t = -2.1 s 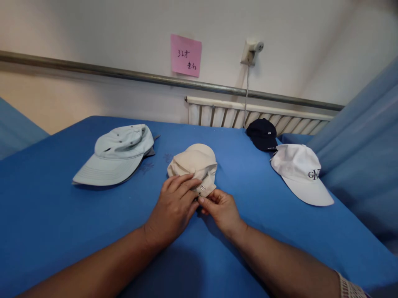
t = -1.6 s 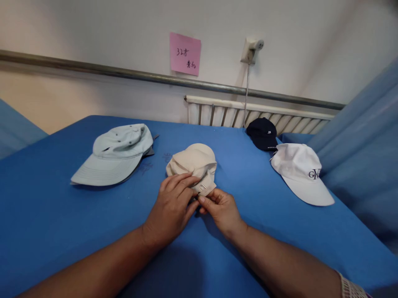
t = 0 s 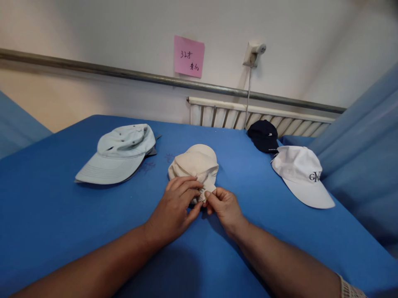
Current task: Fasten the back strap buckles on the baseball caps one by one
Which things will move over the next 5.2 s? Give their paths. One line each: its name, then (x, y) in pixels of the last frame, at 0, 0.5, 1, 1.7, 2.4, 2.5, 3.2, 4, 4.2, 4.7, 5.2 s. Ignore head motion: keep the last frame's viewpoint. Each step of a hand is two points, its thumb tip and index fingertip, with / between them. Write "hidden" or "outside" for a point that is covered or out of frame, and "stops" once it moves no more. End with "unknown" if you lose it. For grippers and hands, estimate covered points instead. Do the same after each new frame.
beige baseball cap: (196, 168) (196, 168) (194, 167) (185, 164) (188, 169) stops
left hand: (200, 202)/(204, 198) (199, 201)/(203, 196) (199, 200)/(201, 197) (182, 182)/(179, 187) (189, 185)/(190, 186) (187, 182)/(188, 184) (188, 183)/(187, 186) (192, 193)/(193, 185) (193, 189)/(192, 185) (193, 190)/(192, 185) (193, 193)/(194, 186)
right hand: (203, 191)/(206, 203) (203, 194)/(205, 200) (197, 203)/(201, 202) (195, 188)/(189, 181) (200, 186)/(200, 184) (196, 194)/(199, 183) (197, 193)/(196, 188) (197, 189)/(196, 191) (197, 188)/(196, 191) (197, 188)/(197, 191) (197, 194)/(198, 194)

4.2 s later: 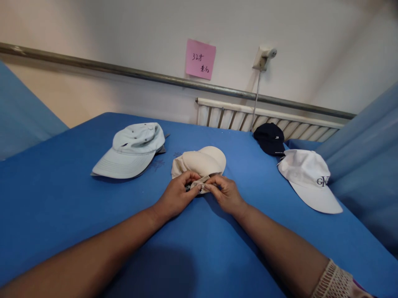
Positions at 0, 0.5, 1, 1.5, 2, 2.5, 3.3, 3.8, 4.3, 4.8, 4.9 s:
left hand: (203, 186)/(202, 182) (204, 186)/(202, 182) (203, 190)/(204, 184) (201, 192)/(206, 186) (207, 200)/(213, 197) (207, 207)/(206, 207) (206, 207)/(209, 206) (206, 192)/(203, 200) (198, 191)/(196, 197) stops
right hand: (207, 185)/(206, 189) (207, 185)/(206, 188) (207, 191)/(207, 191) (213, 194)/(210, 196) (216, 198)/(211, 201) (215, 197)/(210, 198) (215, 198)/(211, 198) (216, 192)/(212, 193) (211, 192)/(209, 196) stops

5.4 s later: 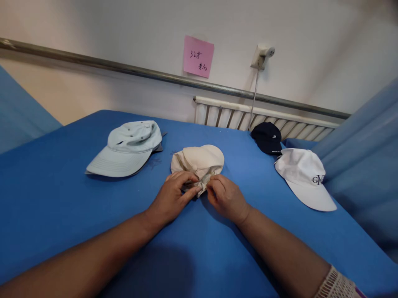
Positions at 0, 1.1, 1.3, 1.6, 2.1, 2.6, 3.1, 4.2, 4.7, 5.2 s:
left hand: (200, 188)/(199, 186) (201, 191)/(204, 190) (200, 187)/(202, 191) (202, 186)/(202, 188) (201, 195)/(205, 194) (204, 189)/(201, 182) (204, 187)/(201, 184) (206, 185)/(205, 185) (205, 190)/(203, 188) (204, 194)/(206, 192)
right hand: (210, 188)/(207, 191) (209, 189)/(206, 188) (207, 191)/(202, 187) (206, 187)/(202, 187) (206, 187)/(208, 192) (212, 188)/(210, 189) (207, 189)/(205, 190) (207, 185)/(202, 181) (206, 192)/(200, 188) (206, 190)/(205, 191)

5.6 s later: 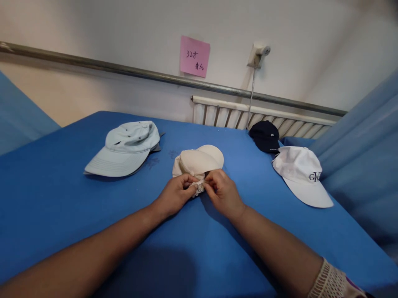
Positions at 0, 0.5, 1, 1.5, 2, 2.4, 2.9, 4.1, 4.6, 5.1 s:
left hand: (202, 186)/(201, 187) (201, 185)/(202, 182) (202, 188)/(206, 185) (204, 188)/(205, 193) (204, 191)/(207, 191) (203, 188)/(203, 194) (202, 186)/(202, 188) (196, 179)/(194, 182) (198, 181)/(196, 185) (204, 187)/(200, 189)
right hand: (206, 184)/(204, 184) (203, 187)/(202, 190) (204, 188)/(206, 191) (204, 187)/(209, 189) (204, 188)/(208, 192) (202, 188)/(207, 191) (209, 191)/(208, 194) (218, 176)/(219, 183) (212, 184)/(209, 185) (208, 185)/(204, 182)

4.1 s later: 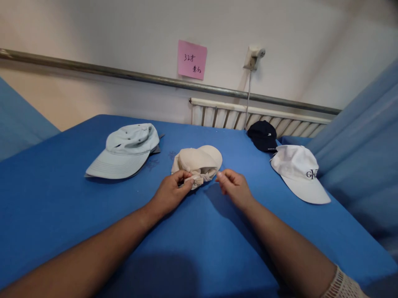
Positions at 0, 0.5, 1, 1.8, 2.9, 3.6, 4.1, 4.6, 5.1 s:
beige baseball cap: (197, 164) (198, 163) (199, 163) (199, 165) (202, 169) (206, 167) (202, 169) (204, 168) (205, 169)
left hand: (196, 179)/(194, 182) (198, 181)/(197, 185) (204, 186)/(200, 188) (199, 188)/(201, 189) (194, 192)/(197, 193) (194, 190)/(198, 183) (188, 180)/(187, 183) (188, 182)/(188, 181) (186, 184)/(190, 186)
right hand: (217, 175)/(219, 182) (212, 183)/(209, 184) (208, 185)/(204, 182) (211, 190)/(208, 187) (215, 185)/(217, 185) (222, 179)/(226, 183) (212, 188)/(211, 181) (212, 189)/(212, 195) (216, 189)/(207, 180)

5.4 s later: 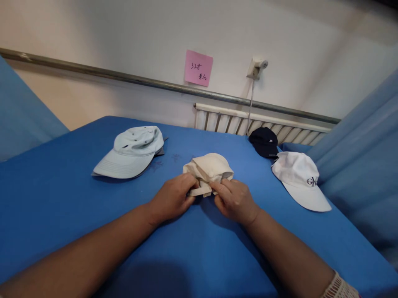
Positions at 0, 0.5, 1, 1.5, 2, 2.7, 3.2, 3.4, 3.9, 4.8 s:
beige baseball cap: (208, 172) (209, 177) (210, 176) (210, 175) (208, 176) (209, 177) (210, 182) (209, 182) (209, 184) (206, 189)
left hand: (192, 195)/(196, 194) (200, 199)/(202, 196) (193, 195)/(193, 198) (193, 196)/(194, 191) (189, 183)/(189, 182) (195, 192)/(194, 196) (205, 209)/(201, 217) (203, 202)/(202, 205) (196, 182)/(197, 185) (191, 183)/(193, 186)
right hand: (217, 194)/(209, 186) (212, 203)/(211, 200) (211, 198)/(214, 196) (209, 200)/(212, 200) (218, 197)/(218, 199) (223, 181)/(222, 183) (226, 182)/(228, 186) (225, 182)/(227, 186) (223, 184)/(225, 188) (221, 187)/(227, 194)

